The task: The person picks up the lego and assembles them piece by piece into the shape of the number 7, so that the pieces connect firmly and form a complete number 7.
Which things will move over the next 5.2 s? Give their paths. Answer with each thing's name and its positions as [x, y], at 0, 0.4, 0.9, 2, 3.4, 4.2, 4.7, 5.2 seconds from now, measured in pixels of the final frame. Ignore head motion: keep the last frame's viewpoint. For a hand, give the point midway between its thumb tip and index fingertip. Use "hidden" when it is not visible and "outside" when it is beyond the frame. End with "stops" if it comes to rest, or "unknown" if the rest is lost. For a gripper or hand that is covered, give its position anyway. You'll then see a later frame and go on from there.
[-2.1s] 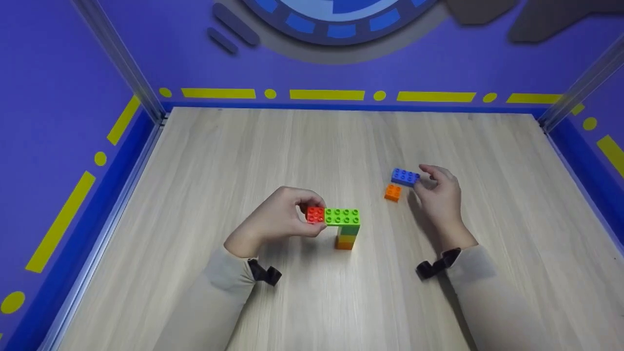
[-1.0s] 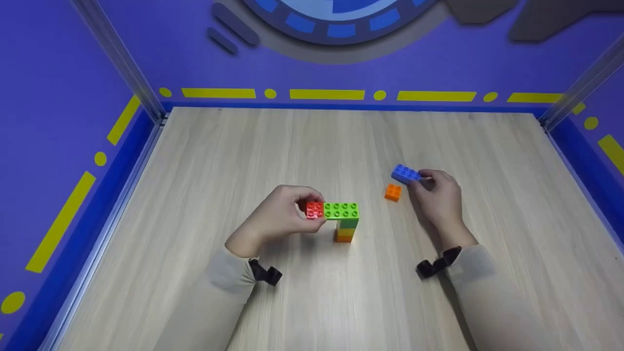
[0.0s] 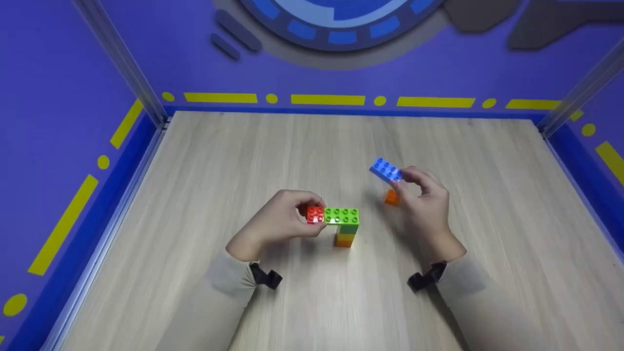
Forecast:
blue rectangular lego brick: [386, 171] [368, 171] [344, 194] [327, 211] stops
right hand: [397, 181] [384, 182] [361, 202] [341, 219] stops

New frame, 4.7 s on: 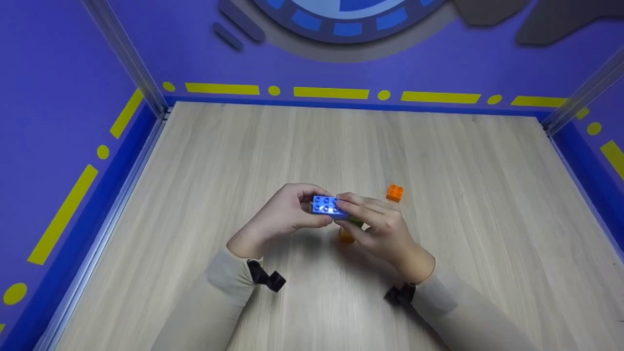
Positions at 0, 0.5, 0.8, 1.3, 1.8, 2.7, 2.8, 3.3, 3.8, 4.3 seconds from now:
small orange square lego brick: [395, 193] [395, 193] [395, 193] [394, 193] [393, 191] [376, 181] [373, 184] [359, 200] stops
right hand: [339, 216] [339, 216] [379, 187] [399, 189] [397, 193] [382, 187] [381, 190] [365, 205] [358, 204] [357, 205]

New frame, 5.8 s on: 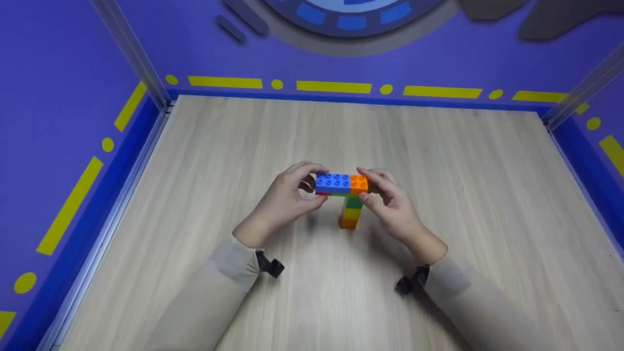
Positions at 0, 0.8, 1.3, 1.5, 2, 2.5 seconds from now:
blue rectangular lego brick: [333, 183] [336, 159] stops
small orange square lego brick: [359, 184] [358, 160] [355, 159] stops
green, yellow, orange and red lego assembly: [352, 206] [354, 186] stops
left hand: [331, 189] [328, 166] [326, 164] [325, 167] [326, 171] [326, 172]
right hand: [361, 185] [366, 169] [362, 171] stops

